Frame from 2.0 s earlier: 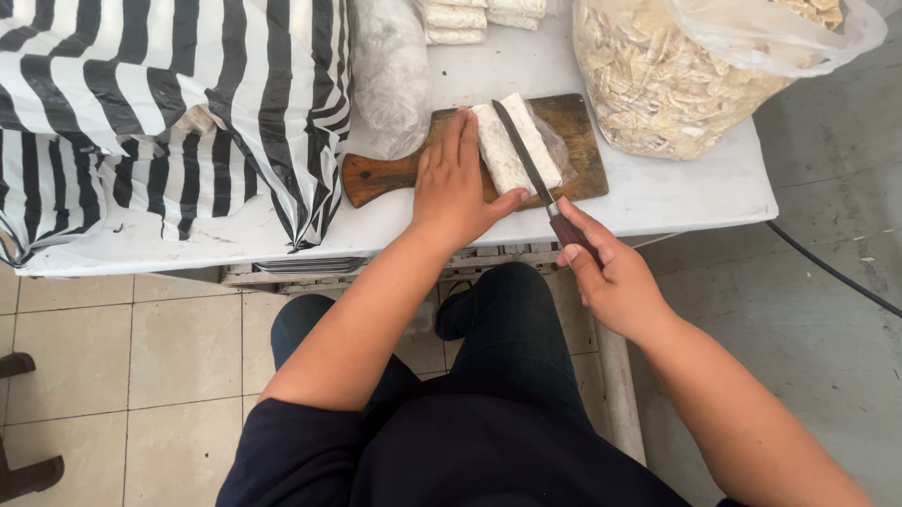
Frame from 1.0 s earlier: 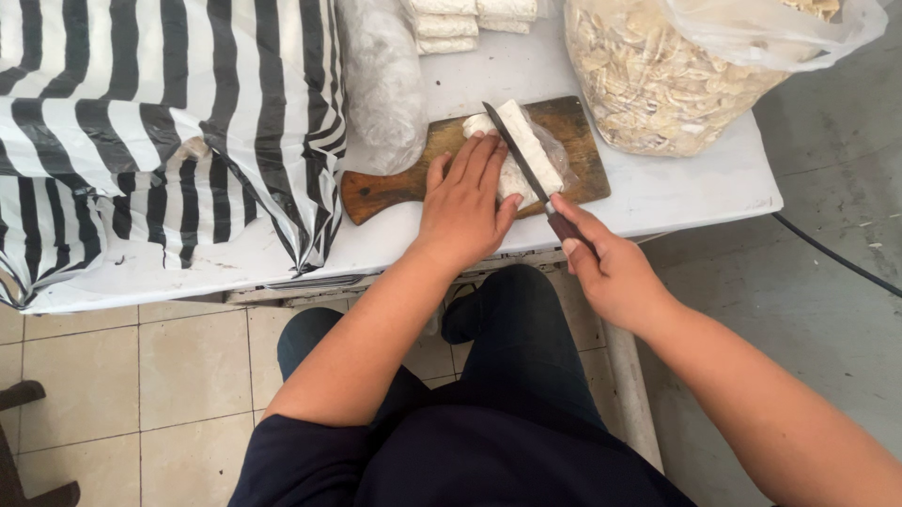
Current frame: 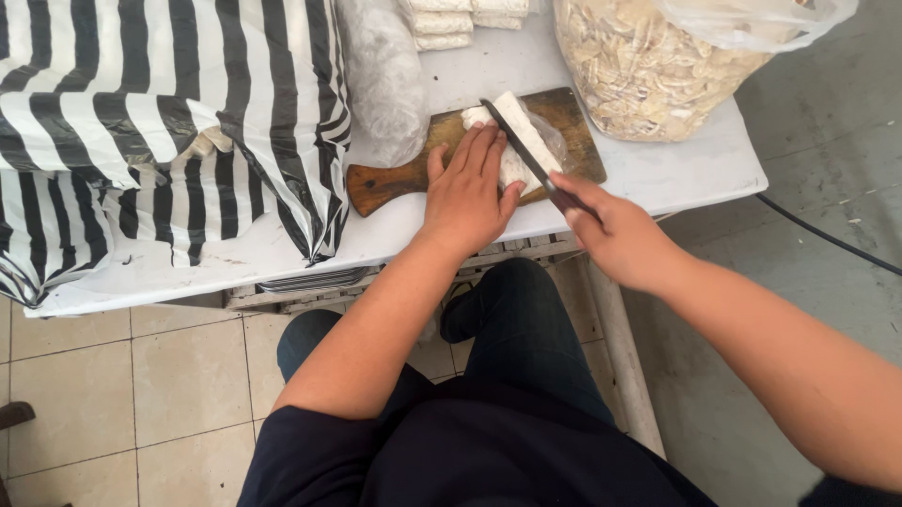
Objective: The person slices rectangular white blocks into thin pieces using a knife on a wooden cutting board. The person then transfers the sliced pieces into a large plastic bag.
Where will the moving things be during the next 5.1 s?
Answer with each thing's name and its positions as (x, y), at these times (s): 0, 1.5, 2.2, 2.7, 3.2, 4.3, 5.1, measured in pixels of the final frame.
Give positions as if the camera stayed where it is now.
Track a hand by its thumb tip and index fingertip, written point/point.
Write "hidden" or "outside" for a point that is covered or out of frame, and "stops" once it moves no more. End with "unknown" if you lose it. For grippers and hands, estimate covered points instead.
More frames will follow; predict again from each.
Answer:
knife with brown wooden handle: (537, 169) (543, 188) (552, 209) (640, 220) (530, 59) outside outside
white rectangular tempeh piece: (496, 151) (496, 151) (496, 151) (496, 151) (482, 151) (464, 69) (472, 71)
white rectangular tempeh piece: (528, 134) (528, 134) (528, 134) (528, 134) (512, 145) (495, 68) (510, 79)
clear plastic wrapper: (547, 137) (547, 137) (547, 137) (547, 137) (530, 146) (510, 93) (525, 98)
left hand: (518, 186)/(498, 135) (515, 184)/(494, 130) (513, 183)/(491, 131) (499, 179)/(492, 124) (513, 178)/(456, 117) (499, 45)/(476, 35) (494, 45)/(486, 40)
right hand: (572, 217)/(553, 176) (576, 246)/(561, 204) (591, 271)/(570, 229) (681, 270)/(653, 249) (525, 140)/(545, 142) (510, 47)/(530, 37) (534, 51)/(557, 29)

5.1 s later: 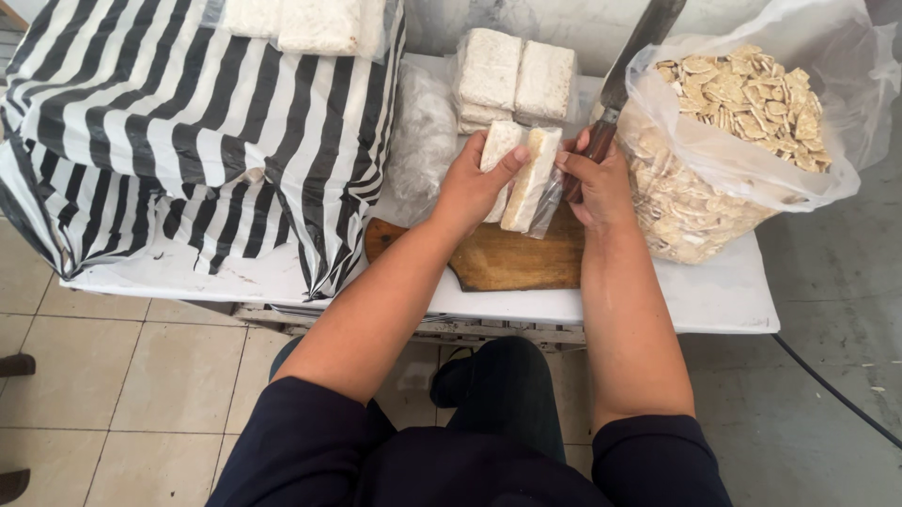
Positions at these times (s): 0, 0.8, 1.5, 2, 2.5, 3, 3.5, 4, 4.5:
knife with brown wooden handle: (620, 85) (617, 89) (636, 82) (611, 91) (595, 97) (597, 91) (570, 94) (590, 84) (576, 98)
white rectangular tempeh piece: (498, 166) (472, 149) (514, 243) stops
white rectangular tempeh piece: (531, 179) (538, 166) (537, 146) (533, 148) (519, 160) (514, 160) (500, 151) (510, 161) (533, 154)
clear plastic wrapper: (544, 197) (523, 164) (535, 133) (533, 164) (526, 169) (524, 171) (520, 162) (533, 162) (517, 171)
left hand: (521, 149)/(517, 140) (494, 150)/(488, 132) (556, 246)/(554, 211) (532, 182)/(521, 125) (510, 186)/(512, 139) (518, 178)/(505, 145) (515, 168)/(487, 129) (530, 178)/(499, 137) (526, 190)/(514, 149)
right hand: (560, 157)/(584, 143) (566, 151)/(584, 141) (566, 143)/(583, 136) (554, 148)/(571, 140) (555, 147)/(553, 145) (547, 158)/(555, 156) (536, 173)/(542, 169) (551, 157)/(555, 145) (539, 160)/(552, 146)

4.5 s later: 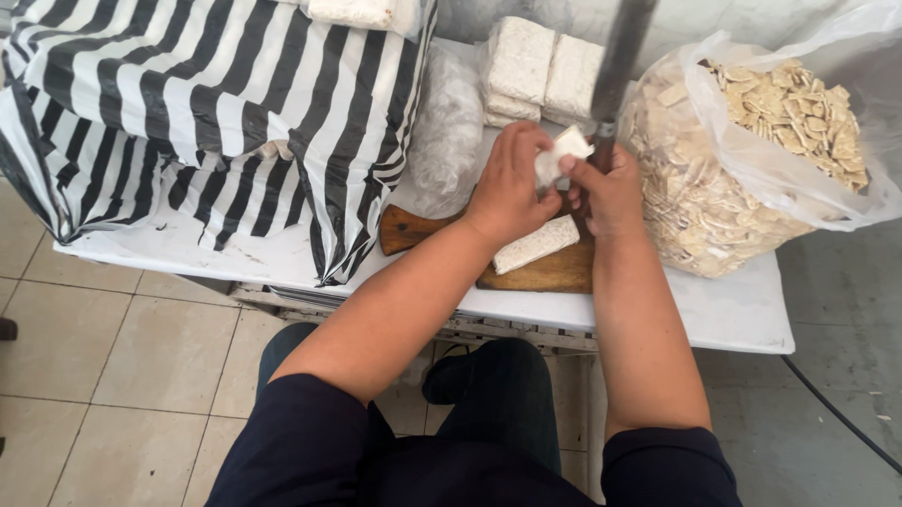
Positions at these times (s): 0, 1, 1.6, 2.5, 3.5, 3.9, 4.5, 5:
knife with brown wooden handle: (610, 99) (640, 96) stops
clear plastic wrapper: (547, 168) (520, 176) hidden hidden hidden hidden hidden hidden
clear bag of crumpled plastic: (447, 134) (447, 134) (447, 134) (447, 134) (453, 137) (463, 145) (462, 144) (459, 130)
left hand: (552, 188)/(546, 145) (526, 194)/(531, 158) (436, 177)/(438, 173) (410, 238)/(438, 207) (442, 184)/(462, 156) (458, 185)/(465, 169) (454, 166)/(453, 161) (449, 149)/(452, 132)
right hand: (566, 160)/(580, 146) (596, 138)/(600, 142) stops

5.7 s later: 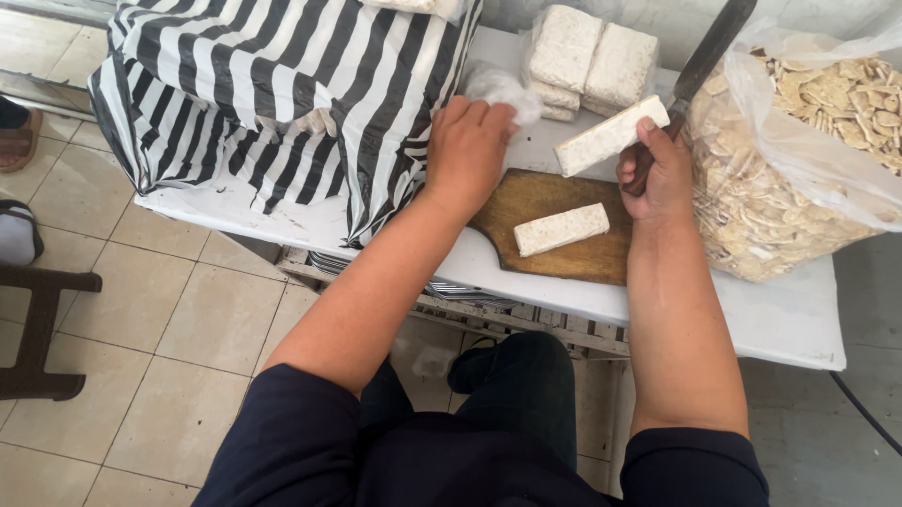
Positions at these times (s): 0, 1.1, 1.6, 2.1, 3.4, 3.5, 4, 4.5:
knife with brown wooden handle: (688, 85) (656, 197) (641, 178) (630, 186) (631, 213) stops
white rectangular tempeh piece: (610, 135) (593, 253) (589, 239) stops
left hand: (506, 130)/(507, 121) (491, 185)/(498, 176) (475, 176)/(482, 164) (486, 179)/(486, 164) (481, 181)/(483, 173) (483, 181)/(489, 173) (483, 159)/(472, 138) (501, 150)/(487, 132)
right hand: (644, 122)/(650, 119) (626, 230)/(631, 228) (611, 211)/(617, 211) (630, 232)/(653, 211) (511, 173)/(510, 158) (516, 167)/(513, 152) (538, 153)/(546, 134) (512, 169)/(513, 152)

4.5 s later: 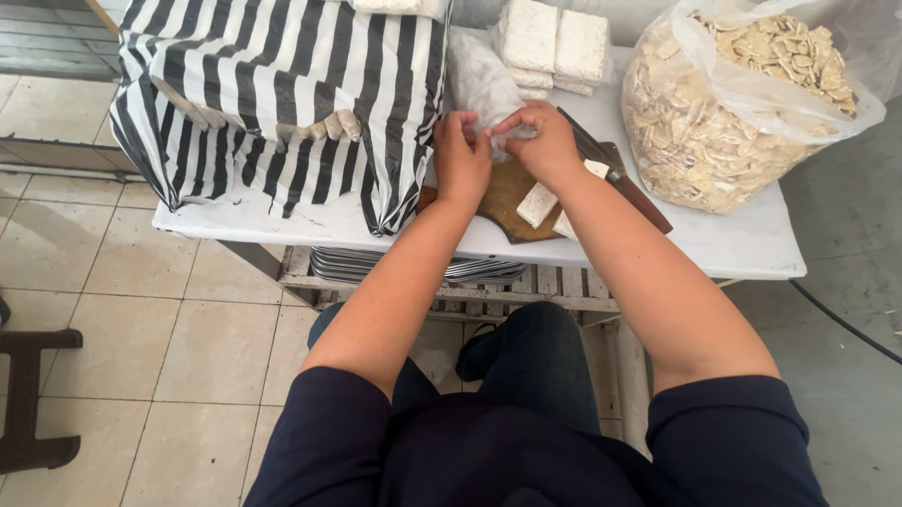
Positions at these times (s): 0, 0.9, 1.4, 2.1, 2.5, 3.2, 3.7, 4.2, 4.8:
knife with brown wooden handle: (612, 169) (612, 169) (612, 169) (612, 169) (612, 169) (610, 168) (611, 168) (616, 167) (623, 202)
white rectangular tempeh piece: (547, 193) (547, 193) (547, 193) (547, 193) (547, 193) (552, 171) (561, 180) (571, 176) (568, 169)
clear bag of crumpled plastic: (483, 90) (487, 97) (479, 85) (473, 64) (475, 79) (478, 92) stops
left hand: (489, 131)/(473, 117) (483, 122)/(477, 119) (468, 118)/(469, 111) (472, 122)/(466, 106) (493, 137)/(473, 108) (541, 192)/(540, 169) (547, 179)/(544, 164) (590, 226)/(568, 157) (550, 220)/(559, 153)
right hand: (501, 147)/(501, 131) (509, 113)/(527, 100) (488, 117)/(499, 109) (462, 120)/(481, 104) (584, 140)/(586, 117) (630, 212)/(641, 186) (631, 206)/(641, 185) (628, 203)/(637, 176) (650, 239)/(645, 217)

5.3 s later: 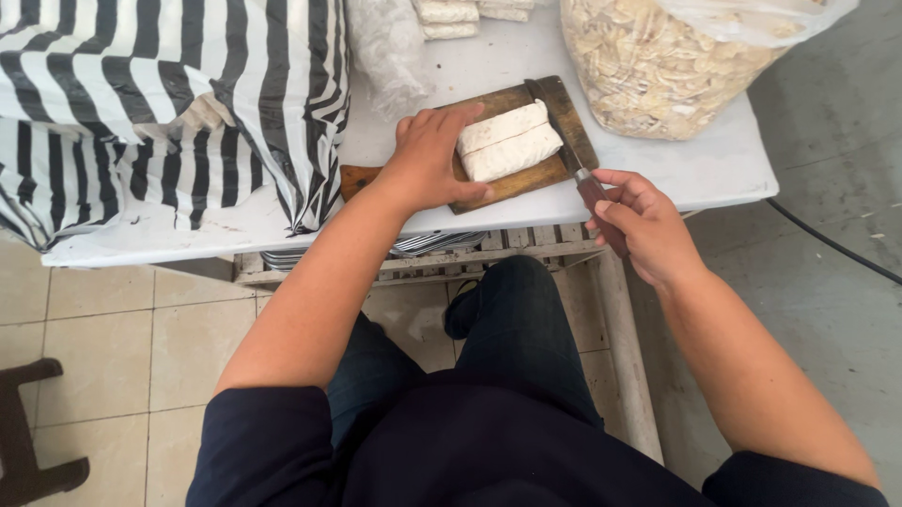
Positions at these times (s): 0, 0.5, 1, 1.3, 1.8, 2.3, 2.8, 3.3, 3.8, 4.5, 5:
left hand: (485, 196)/(478, 111) (481, 188)/(481, 111) (489, 185)/(483, 107) (540, 164)/(530, 101) (544, 158)/(543, 108) (547, 160)/(544, 112) (546, 154)/(546, 112) stops

